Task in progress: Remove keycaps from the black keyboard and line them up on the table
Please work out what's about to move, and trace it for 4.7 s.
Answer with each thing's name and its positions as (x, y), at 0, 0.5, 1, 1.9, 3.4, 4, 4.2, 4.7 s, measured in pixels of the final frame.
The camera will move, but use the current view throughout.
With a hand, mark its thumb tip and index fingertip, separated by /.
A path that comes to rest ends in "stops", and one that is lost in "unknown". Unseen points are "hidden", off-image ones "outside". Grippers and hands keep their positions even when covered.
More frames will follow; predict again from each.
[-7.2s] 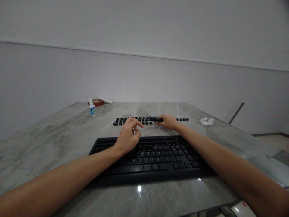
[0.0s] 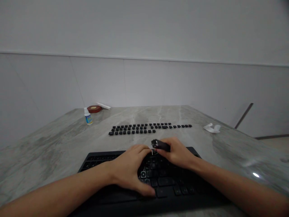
black keycap puller: (161, 145) (164, 183) (165, 178) (160, 178) (158, 175) (158, 159) (159, 165) (154, 176)
left hand: (151, 191)/(154, 152) (148, 166)/(149, 169) (148, 164)/(148, 166) (150, 161)/(151, 163) (144, 163)/(154, 165) (142, 165)/(151, 170) (142, 166)/(152, 171) (145, 171)/(156, 170)
right hand: (160, 151)/(162, 154) (166, 170)/(154, 167) (161, 169)/(157, 170) (165, 169)/(157, 170) (166, 171)/(158, 171) (156, 166)/(164, 167) (163, 168)/(162, 170) (166, 175)/(161, 173)

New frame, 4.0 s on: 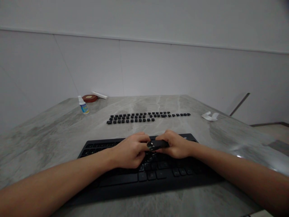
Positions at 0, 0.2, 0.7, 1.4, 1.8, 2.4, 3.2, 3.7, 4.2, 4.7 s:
black keycap puller: (158, 145) (159, 151) (153, 160) (156, 155) (157, 144) (153, 156) (157, 142) (158, 156) (158, 142) (157, 136)
left hand: (142, 151)/(151, 155) (142, 152)/(152, 155) (145, 156)/(156, 155) (152, 154)/(154, 155) (152, 153)/(154, 152) (146, 154)/(155, 152) (153, 155)/(156, 154) (152, 156)/(156, 157) (155, 155)/(156, 155) (155, 154)/(154, 157)
right hand: (156, 151)/(163, 152) (162, 153)/(161, 154) (165, 159)/(160, 157) (163, 155)/(161, 156) (156, 151)/(162, 152) (164, 158)/(161, 156) (157, 149)/(164, 152) (162, 152)/(158, 154) (159, 148)/(166, 151) (156, 145)/(163, 148)

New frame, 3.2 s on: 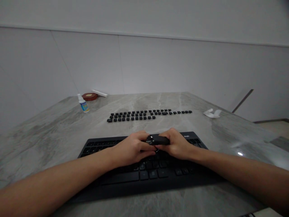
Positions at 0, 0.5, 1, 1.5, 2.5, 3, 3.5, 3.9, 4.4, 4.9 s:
black keycap puller: (158, 140) (159, 154) (159, 140) (158, 134) (181, 142) (192, 142) (163, 143) (161, 144) (167, 112) (162, 114)
left hand: (154, 154)/(158, 152) (153, 154)/(157, 155) (156, 153)/(157, 153) (156, 152)/(156, 155) (155, 149)/(159, 148) (153, 146)/(161, 133) (152, 138)/(154, 133) (151, 139)/(154, 135) (151, 142)/(153, 139) (149, 142)/(153, 139)
right hand: (158, 147)/(166, 150) (163, 151)/(159, 153) (160, 146)/(167, 149) (157, 143)/(164, 146) (162, 135)/(158, 136) (172, 129)/(165, 130) (162, 139)/(155, 134) (158, 143)/(153, 138) (164, 118)/(164, 119) (161, 117)/(159, 116)

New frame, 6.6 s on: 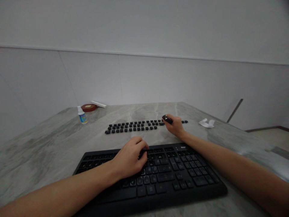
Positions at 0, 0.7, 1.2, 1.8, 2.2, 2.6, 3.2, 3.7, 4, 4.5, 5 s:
black keycap puller: (168, 119) (158, 134) (158, 133) (154, 138) (155, 137) (157, 134) (165, 118) (191, 126) (184, 151) (185, 157) (176, 168)
left hand: (145, 153)/(149, 151) (145, 153)/(149, 152) (145, 153)/(149, 152) (146, 153)/(149, 153) (146, 154)/(149, 153) (146, 153)/(150, 153) (145, 153)/(149, 153) (150, 158)/(153, 148) (149, 157)/(154, 149) (139, 157)/(154, 159) (136, 155)/(146, 159)
right hand: (163, 120)/(162, 121) (161, 134)/(151, 128) (161, 132)/(152, 127) (160, 135)/(147, 130) (160, 135)/(148, 131) (161, 132)/(153, 129) (164, 122)/(162, 123) (172, 121)/(169, 131) (164, 148)/(169, 154) (166, 148)/(174, 153) (162, 153)/(168, 156)

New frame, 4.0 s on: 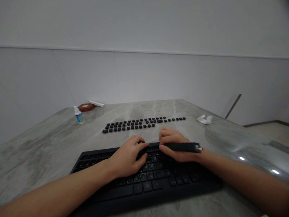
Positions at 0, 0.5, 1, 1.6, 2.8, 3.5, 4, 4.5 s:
black keycap puller: (181, 147) (182, 153) (173, 164) (176, 186) (166, 176) (161, 172) (159, 169) (160, 160)
left hand: (146, 155)/(151, 147) (136, 155)/(151, 156) (133, 153)/(143, 157) (135, 156)/(149, 155) (139, 160)/(153, 162) (139, 161)/(153, 163) (139, 160)/(153, 163) (137, 161)/(151, 164)
right hand: (160, 146)/(165, 151) (163, 145)/(171, 150) (159, 150)/(165, 153) (159, 162)/(166, 163) (161, 162)/(152, 161) (167, 165)/(155, 166) (164, 164)/(155, 165) (163, 160)/(154, 166)

